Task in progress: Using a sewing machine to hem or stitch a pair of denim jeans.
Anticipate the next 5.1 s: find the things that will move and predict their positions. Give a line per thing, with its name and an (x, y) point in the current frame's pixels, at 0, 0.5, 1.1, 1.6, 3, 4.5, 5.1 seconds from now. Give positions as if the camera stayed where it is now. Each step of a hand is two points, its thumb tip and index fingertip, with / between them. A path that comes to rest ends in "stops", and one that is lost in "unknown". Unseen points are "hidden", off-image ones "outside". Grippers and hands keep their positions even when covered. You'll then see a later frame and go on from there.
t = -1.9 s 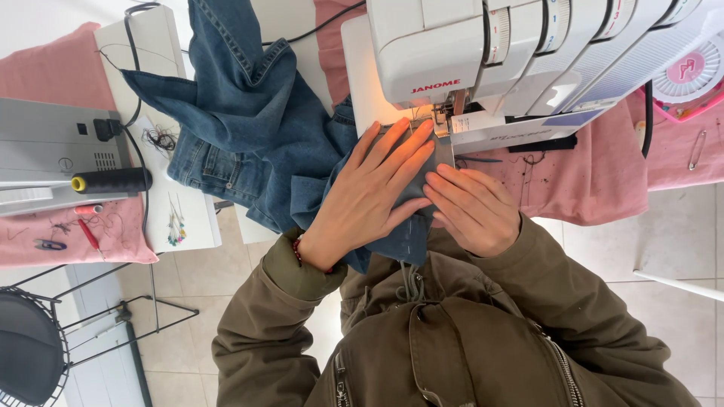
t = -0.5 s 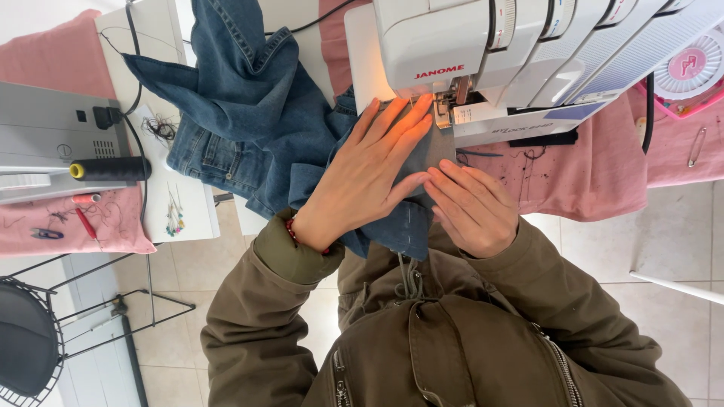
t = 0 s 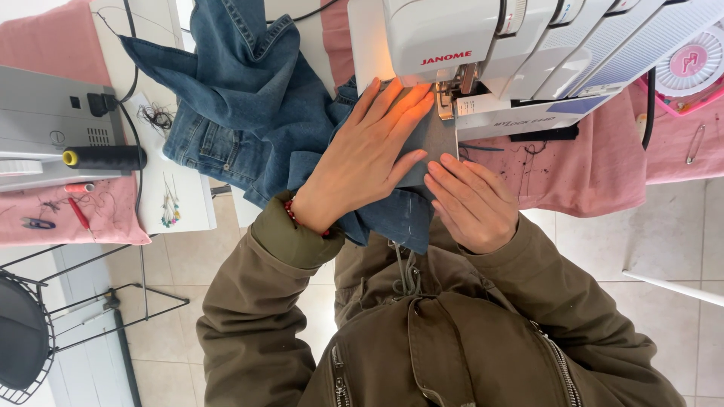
left hand: (424, 154)/(430, 95) (408, 182)/(427, 138) (414, 174)/(428, 121) (418, 165)/(430, 105) (419, 135)/(424, 81) (416, 102)/(411, 70) (414, 90)/(409, 62)
right hand: (439, 197)/(431, 176) (441, 195)/(432, 175) (440, 195)/(430, 173) (440, 196)/(430, 174) (446, 193)/(435, 171) (455, 173)/(440, 154) (457, 168)/(445, 145)

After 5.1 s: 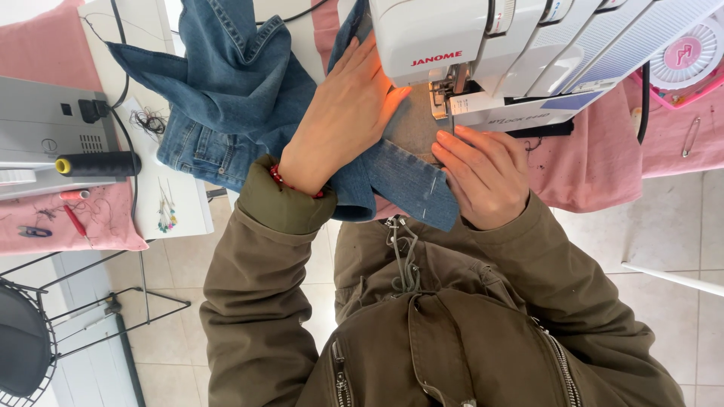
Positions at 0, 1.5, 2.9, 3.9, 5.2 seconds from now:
blue denim jeans: (285, 111) (283, 110) (305, 132) stops
left hand: (407, 91)/(401, 63) (391, 67)/(391, 13) (435, 257)/(406, 237) (406, 160)/(427, 116) (398, 130)/(424, 90)
right hand: (452, 168)/(439, 146) (461, 162)/(450, 143) (445, 240)/(434, 226) (435, 237)/(420, 221) (434, 214)/(421, 198)

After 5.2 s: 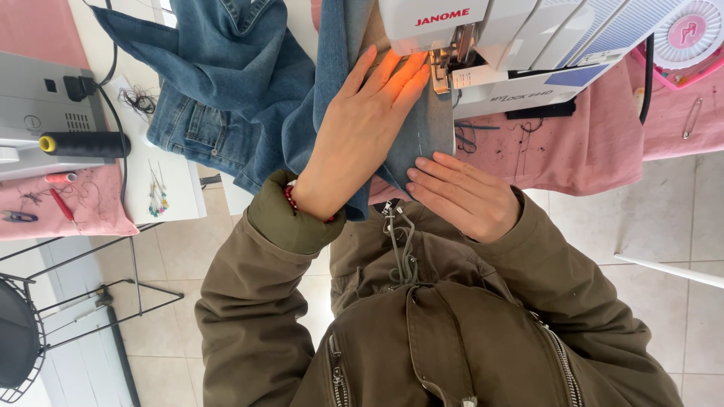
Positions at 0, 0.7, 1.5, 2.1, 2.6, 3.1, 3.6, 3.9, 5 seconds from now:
left hand: (394, 108)/(421, 66) (391, 91)/(418, 50) (386, 73)/(405, 39) (398, 183)/(415, 154) (411, 184)/(422, 165) (425, 187)/(431, 174) (430, 192)/(435, 183) (440, 195)/(430, 179) (425, 186)/(421, 152)
right hand: (429, 195)/(416, 179) (426, 180)/(417, 165) (432, 167)/(418, 148) (451, 171)/(438, 159) (454, 171)/(456, 171) (459, 190)/(456, 190) (449, 182)/(444, 171) (448, 188)/(444, 176) (450, 177)/(441, 164)

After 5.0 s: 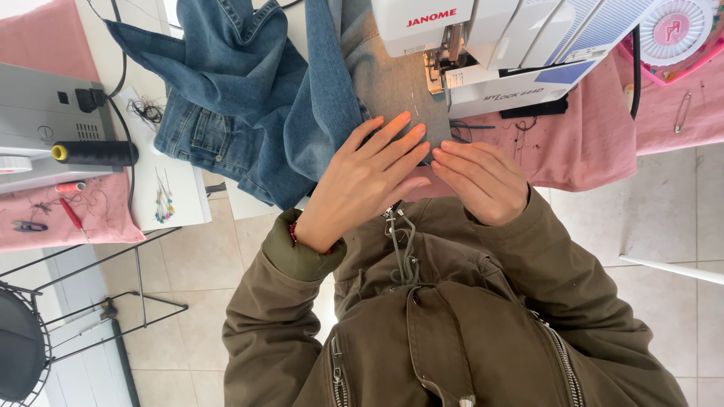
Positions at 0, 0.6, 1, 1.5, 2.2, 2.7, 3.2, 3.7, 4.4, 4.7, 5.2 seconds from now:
blue denim jeans: (300, 104) (301, 100) (306, 89) (305, 80) (308, 79) (298, 79) (297, 76) (299, 76) (296, 76) (295, 72) (295, 68)
thin denim offcut strip: (448, 104) (448, 104) (448, 104) (448, 104) (448, 104) (448, 104) (454, 123) (455, 124) (454, 122) (454, 118) (456, 113)
left hand: (425, 180)/(420, 148) (423, 176)/(423, 137) (425, 169)/(425, 127) (423, 154)/(428, 114) (419, 135)/(427, 99) (408, 142)/(422, 120) (415, 153)/(433, 119) (412, 153)/(431, 118) (419, 153)/(431, 112) (418, 149)/(431, 105) (423, 140)/(429, 93)
right hand: (448, 171)/(439, 159) (452, 167)/(440, 150) (453, 162)/(441, 142) (455, 155)/(442, 133) (454, 149)/(441, 129) (454, 145)/(446, 132) (485, 151)/(480, 144) (451, 150)/(446, 121) (453, 148)/(448, 118) (453, 143)/(449, 113) (453, 139)/(448, 105)

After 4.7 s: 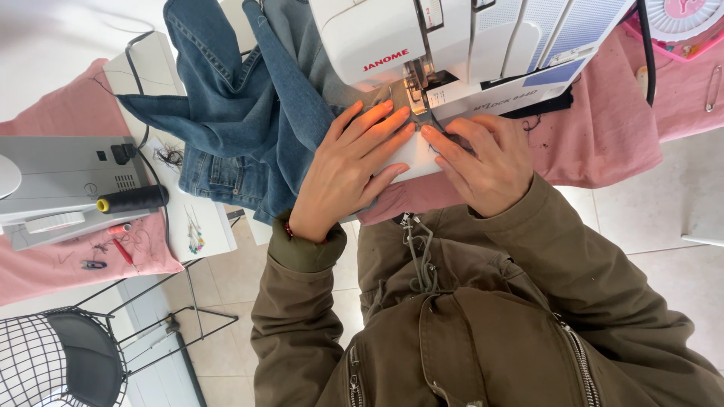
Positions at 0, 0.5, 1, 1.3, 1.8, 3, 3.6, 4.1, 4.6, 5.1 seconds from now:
blue denim jeans: (275, 115) (273, 112) (271, 113) (271, 114) (269, 117) (258, 127) (253, 125) (254, 126) (245, 125) (240, 128)
thin denim offcut strip: (441, 131) (442, 127) (443, 125) (445, 125) (443, 146) (448, 150) (448, 150) (448, 150) (448, 150) hidden
left hand: (405, 169)/(411, 126) (408, 160)/(407, 114) (406, 155)/(407, 107) (408, 153)/(405, 104) (409, 150)/(402, 103) (407, 147)/(395, 96) (396, 128)/(382, 82) (379, 90)/(378, 77) (367, 76)/(373, 48) (347, 27)/(343, 2)
right hand: (443, 157)/(431, 130) (441, 153)/(429, 122) (445, 151)/(434, 122) (444, 149)/(436, 120) (437, 126)/(450, 113) (472, 143)/(482, 145) (477, 148)/(482, 142) (459, 150)/(458, 139) stops

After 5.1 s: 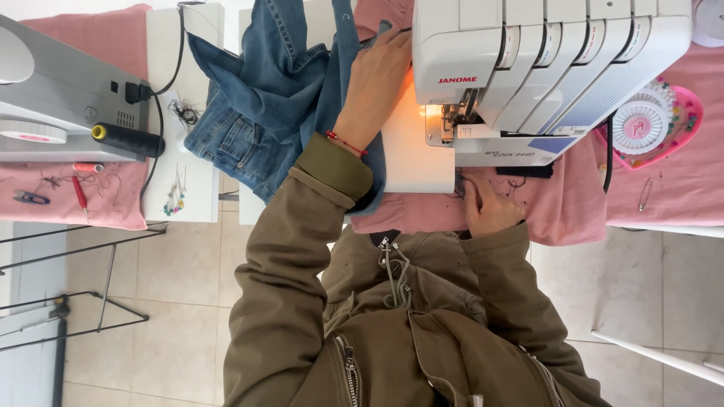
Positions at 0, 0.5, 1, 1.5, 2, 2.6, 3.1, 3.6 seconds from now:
blue denim jeans: (288, 107) (280, 105) (272, 105) (264, 136) (280, 135) (333, 152) (364, 167) (402, 184)
left hand: (413, 59)/(417, 40) (389, 33)/(391, 25) (373, 10)/(365, 8) (390, 122)/(393, 110) (345, 152)/(340, 120) (267, 110)/(188, 78) (328, 325)/(355, 298) (294, 190)/(301, 174)
right hand: (468, 185)/(469, 176) (469, 183)/(470, 173) (460, 188)/(470, 172) (435, 161)/(428, 123) (424, 159)/(399, 125) (443, 222)/(442, 224) unknown

